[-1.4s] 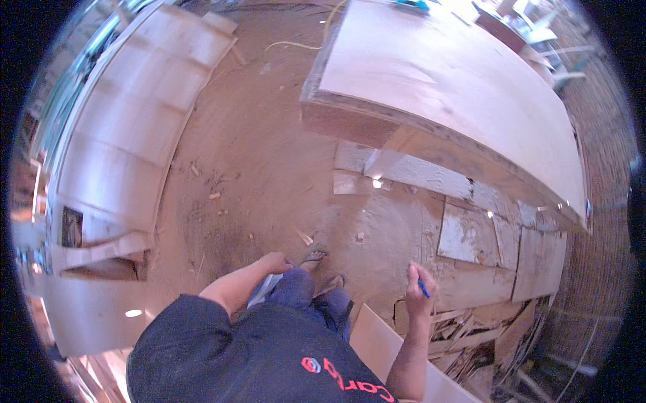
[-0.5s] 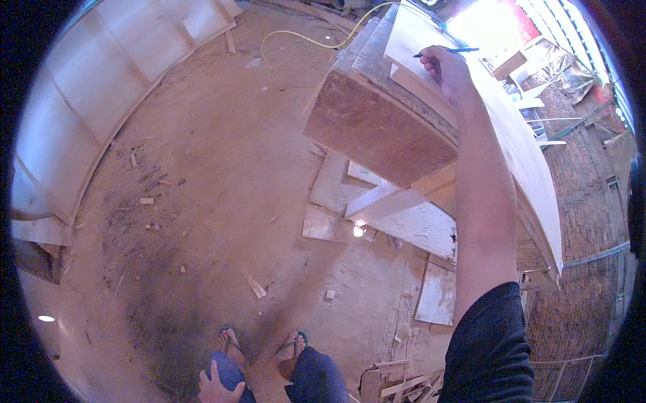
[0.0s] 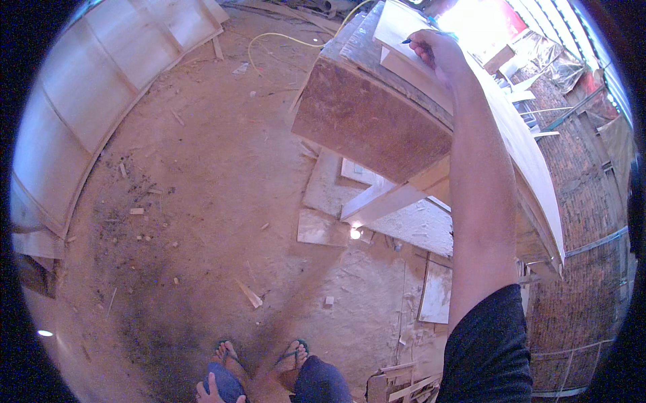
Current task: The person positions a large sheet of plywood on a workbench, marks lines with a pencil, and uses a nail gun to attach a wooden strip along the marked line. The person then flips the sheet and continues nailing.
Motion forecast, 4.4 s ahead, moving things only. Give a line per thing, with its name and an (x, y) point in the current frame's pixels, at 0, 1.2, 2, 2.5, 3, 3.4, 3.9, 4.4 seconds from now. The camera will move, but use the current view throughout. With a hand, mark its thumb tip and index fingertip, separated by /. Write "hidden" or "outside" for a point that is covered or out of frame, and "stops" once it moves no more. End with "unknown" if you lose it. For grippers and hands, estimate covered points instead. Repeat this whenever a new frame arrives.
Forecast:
blue pen: (412, 39) (486, 317) (533, 198) (528, 188) (537, 175) (550, 155) (540, 144) (541, 147)
left hand: (244, 399)/(208, 372) (319, 361)/(301, 341) (405, 325)/(380, 326) (445, 350)/(431, 357) (448, 360)/(423, 368) (455, 362)/(435, 370) (457, 362)/(440, 371) (456, 365)/(439, 374)
right hand: (412, 33)/(408, 38) (478, 307)/(476, 306) (530, 191)/(529, 183) (525, 183)/(523, 177) (533, 169)/(529, 160) (540, 153)/(535, 150) (530, 141)/(525, 137) (531, 144)/(527, 139)

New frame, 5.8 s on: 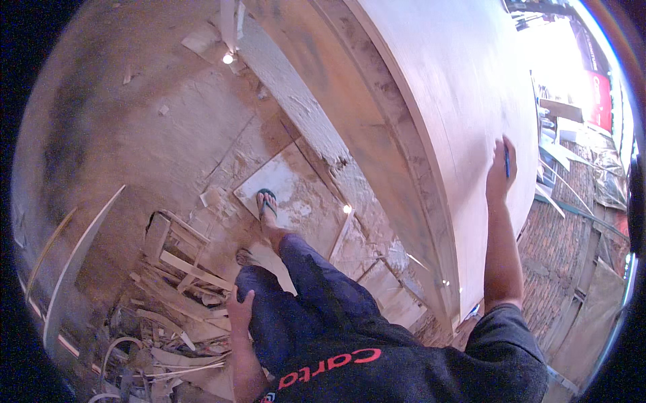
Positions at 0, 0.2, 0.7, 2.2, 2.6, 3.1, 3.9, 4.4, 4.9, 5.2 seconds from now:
blue pen: (507, 158) (490, 193) (501, 188) (509, 191) (497, 176) (446, 206) (349, 386) (399, 363) (471, 317) (469, 305)
left hand: (252, 288)/(235, 282) (273, 305)/(255, 299) (281, 317)/(253, 303) (299, 321)/(271, 312) (292, 323)/(266, 315) (318, 313)/(305, 302) (466, 296)/(474, 275) (465, 265)/(475, 245) (469, 253)/(482, 237) (474, 253)/(482, 241)
right hand: (498, 136)/(500, 129) (486, 180)/(493, 170) (498, 177)/(505, 166) (501, 175)/(498, 169) (487, 164)/(486, 156) (443, 209)/(440, 206) (351, 381)/(350, 380) (402, 357)/(404, 355) (470, 315)/(468, 313) (470, 306)/(468, 306)

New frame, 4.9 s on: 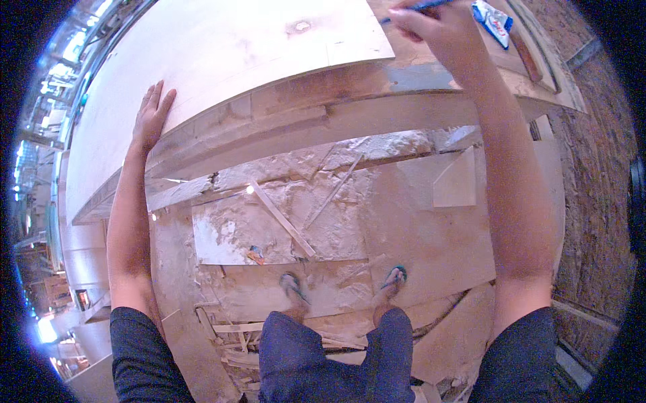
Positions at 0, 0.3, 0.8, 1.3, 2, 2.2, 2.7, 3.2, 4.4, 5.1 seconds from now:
blue pen: (419, 7) (348, 24) (344, 26) (346, 24) outside (142, 69) (130, 83) (124, 87) (163, 106) (163, 129)
left hand: (171, 98)/(161, 81) (162, 96)/(162, 80) (166, 88)/(158, 77) (170, 99)/(162, 80) (298, 341)/(283, 328) (301, 354)/(282, 342) (296, 349)/(279, 342) (294, 348)/(274, 340) (294, 336)/(282, 333) (168, 255)/(166, 252)
right hand: (393, 13)/(398, 21) (350, 18)/(355, 26) (349, 15)/(355, 22) (353, 15)/(357, 22) (234, 16)/(242, 9) (145, 84)/(152, 72) (136, 94)/(138, 88) (131, 95)/(132, 89) (156, 104)/(155, 92) (163, 129)/(160, 116)

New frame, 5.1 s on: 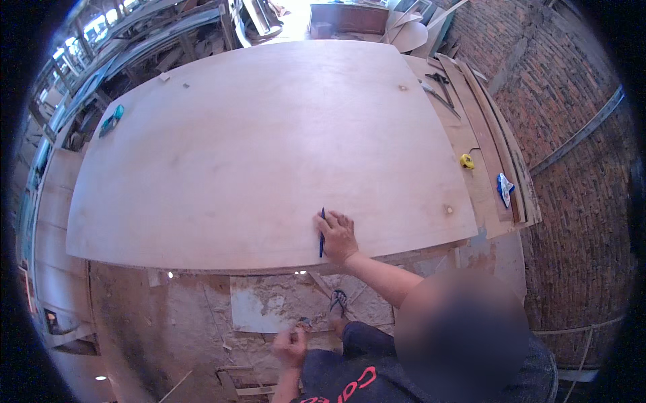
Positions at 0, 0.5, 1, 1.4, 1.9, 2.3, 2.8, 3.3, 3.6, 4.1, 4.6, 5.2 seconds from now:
blue pen: (322, 233) (319, 235) (383, 231) (496, 199) (515, 184) (487, 172) (497, 160) (454, 161) (481, 190) (461, 257) (457, 247) (458, 248)
long brown plywood strip: (477, 126) (477, 126) (477, 126) (477, 126) (477, 126) (480, 133) (476, 127) (414, 139) (391, 140) (391, 140) (392, 145) (396, 143)
blue and white plastic packet: (505, 189) (505, 189) (505, 189) (501, 185) (513, 178) stops
left hand: (301, 332)/(294, 330) (282, 229)/(270, 211) (323, 192)/(303, 173) (386, 193)/(373, 172) (380, 197)/(368, 175) (383, 198)/(369, 177) (387, 200)/(372, 179) (390, 193)/(373, 174) (394, 187)/(374, 168) (402, 191)/(383, 166) (424, 185)/(405, 159) (427, 187)/(406, 159)
right hand: (321, 232)/(317, 219) (315, 232)/(314, 219) (374, 225)/(384, 214) (497, 193)/(501, 193) (512, 178)/(516, 180) (478, 172)/(494, 162) (493, 152)/(496, 156) (447, 151)/(449, 156) (475, 178)/(477, 178) (457, 246)/(460, 246) (447, 246)/(445, 256) (447, 247)/(445, 257)

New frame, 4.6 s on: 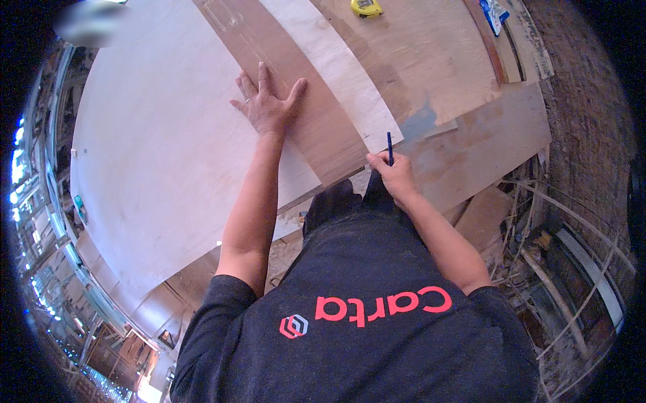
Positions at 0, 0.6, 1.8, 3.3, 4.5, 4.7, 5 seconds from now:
blue pen: (390, 149) (393, 149) (396, 149) (428, 141) outside outside outside
long brown plywood strip: (254, 40) (253, 39) (243, 24) (254, 35) (293, 60) stops
left hand: (304, 84)/(260, 65) (307, 85)/(261, 65) outside/(213, 2) outside/(224, 1) outside (260, 1)/outside (256, 1)/outside
right hand: (368, 156)/(372, 166) (371, 155)/(374, 165) (378, 166)/(379, 169) (423, 158)/(422, 154) outside outside outside

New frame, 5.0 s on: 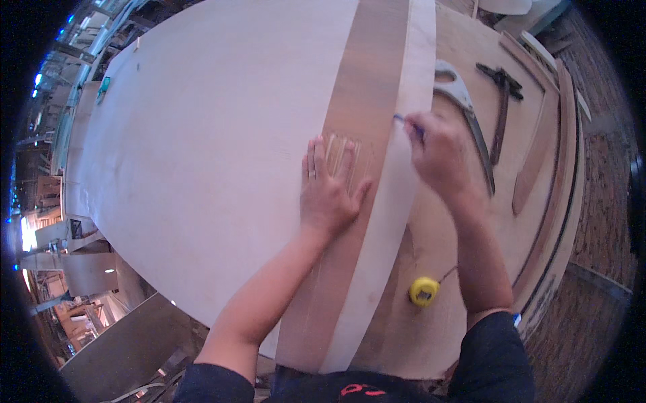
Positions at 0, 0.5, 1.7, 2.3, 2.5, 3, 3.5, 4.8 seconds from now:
blue pen: (411, 125) (344, 342) hidden (305, 368) (279, 357) (205, 294) (204, 312) (208, 307)
long brown plywood strip: (348, 171) (348, 171) (417, 158) (413, 143) (401, 155) (293, 120) (268, 134) (265, 136)
left hand: (368, 179)/(351, 141) (375, 160)/(352, 124) (185, 249)/(173, 233) (183, 239)/(171, 222) (189, 241)/(176, 225) (176, 242)/(170, 216) (187, 218)/(168, 175) (197, 212)/(174, 175)
right hand: (410, 122)/(411, 118) (343, 354)/(346, 346) (307, 345)/(346, 342) (291, 352)/(316, 331) (265, 342)/(290, 322) (195, 293)/(207, 274) (192, 305)/(204, 307) (197, 297)/(203, 303)

